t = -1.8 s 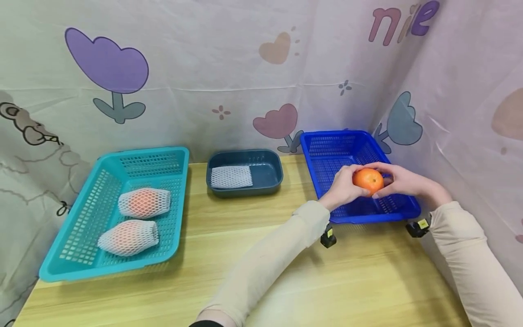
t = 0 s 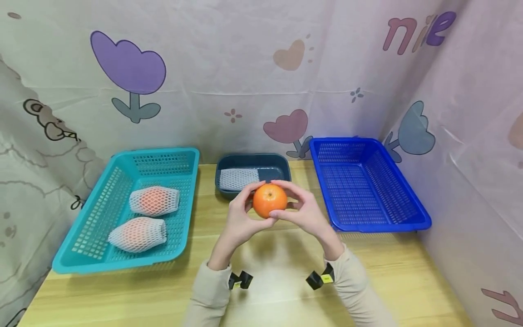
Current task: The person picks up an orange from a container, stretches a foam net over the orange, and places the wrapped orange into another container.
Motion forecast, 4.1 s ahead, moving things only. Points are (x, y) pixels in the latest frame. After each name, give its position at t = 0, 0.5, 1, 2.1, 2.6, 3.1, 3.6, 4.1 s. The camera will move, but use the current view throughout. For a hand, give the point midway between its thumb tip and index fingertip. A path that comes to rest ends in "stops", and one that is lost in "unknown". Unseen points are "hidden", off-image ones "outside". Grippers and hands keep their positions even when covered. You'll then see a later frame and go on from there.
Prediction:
orange: (270, 201) (257, 219) (256, 227) stops
white foam net: (239, 179) (239, 179) (239, 179) (239, 179) (239, 179) (238, 180) (238, 181) (237, 167)
left hand: (266, 202) (253, 222) (252, 228) (256, 230) stops
right hand: (267, 199) (254, 218) (254, 224) (258, 217) (248, 174) (236, 182) (241, 186) (244, 167)

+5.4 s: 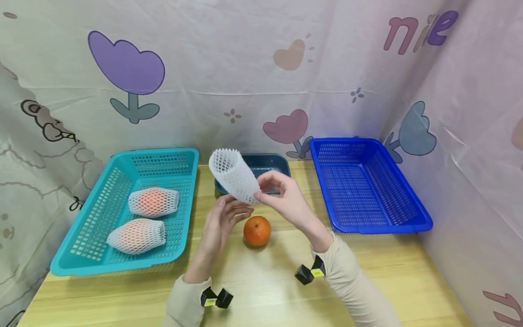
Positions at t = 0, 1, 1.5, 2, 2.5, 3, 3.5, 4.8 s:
white foam net: (235, 176) (239, 226) (251, 233) (257, 238) (251, 234) (255, 227) (255, 229) (258, 233)
right hand: (251, 191) (257, 219) (260, 212) (257, 212) (252, 220) (261, 210) (261, 215) (266, 220)

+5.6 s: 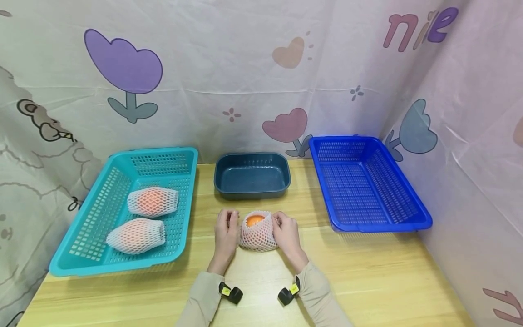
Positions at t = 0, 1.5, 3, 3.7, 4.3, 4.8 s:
orange: (257, 229) (255, 223) (262, 213) (259, 213) (250, 210) (253, 212)
white foam net: (257, 232) (255, 224) (262, 210) (259, 212) (251, 212) (252, 215)
left hand: (233, 215) (248, 221) (251, 218) (249, 218) (239, 215) (241, 217)
right hand: (266, 220) (263, 218) (261, 214) (260, 214) (254, 221) (264, 209)

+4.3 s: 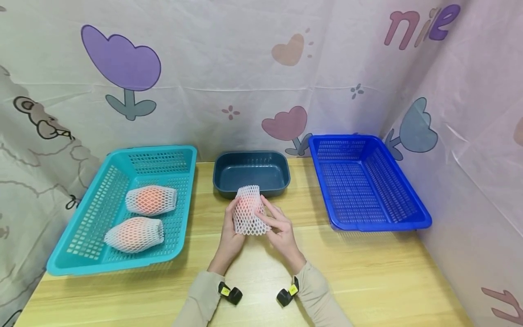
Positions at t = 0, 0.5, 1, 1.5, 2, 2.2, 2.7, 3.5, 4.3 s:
left hand: (237, 214) (240, 216) (242, 218) (243, 213) (244, 214) (244, 214) (243, 214) (245, 214) (248, 220)
right hand: (253, 221) (263, 208) (260, 211) (264, 207) (260, 216) (259, 218) (259, 215) (260, 216) (264, 209)

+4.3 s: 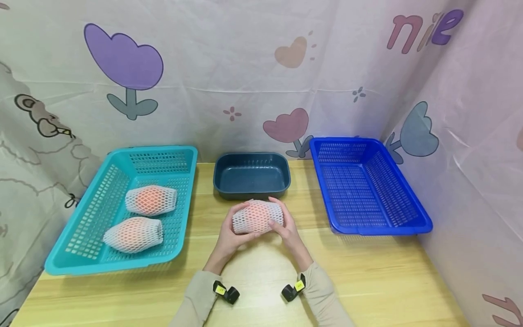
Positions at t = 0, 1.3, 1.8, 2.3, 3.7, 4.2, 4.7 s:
orange: (257, 217) (256, 217) (258, 210) (256, 200) (259, 191) stops
white foam net: (257, 217) (257, 218) (258, 211) (257, 201) (260, 192) stops
left hand: (248, 221) (246, 215) (248, 210) (246, 203) (243, 187) (246, 194) (248, 199)
right hand: (264, 211) (260, 217) (261, 215) (265, 199) (263, 194) (268, 186) (267, 184)

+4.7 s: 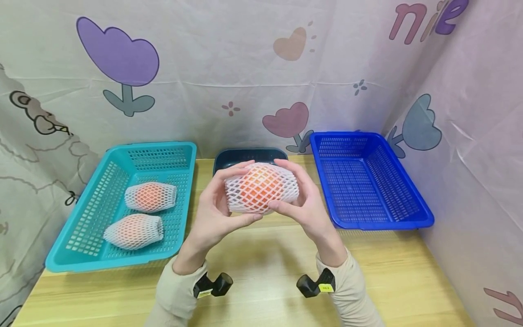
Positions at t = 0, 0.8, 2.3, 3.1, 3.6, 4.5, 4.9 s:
orange: (261, 187) (258, 185) (260, 183) (261, 185) (261, 175) (256, 179) (258, 182)
white foam net: (261, 188) (259, 185) (260, 183) (262, 185) (261, 173) (256, 179) (258, 182)
left hand: (247, 195) (243, 183) (243, 181) (244, 186) (241, 179) (241, 182) (242, 188)

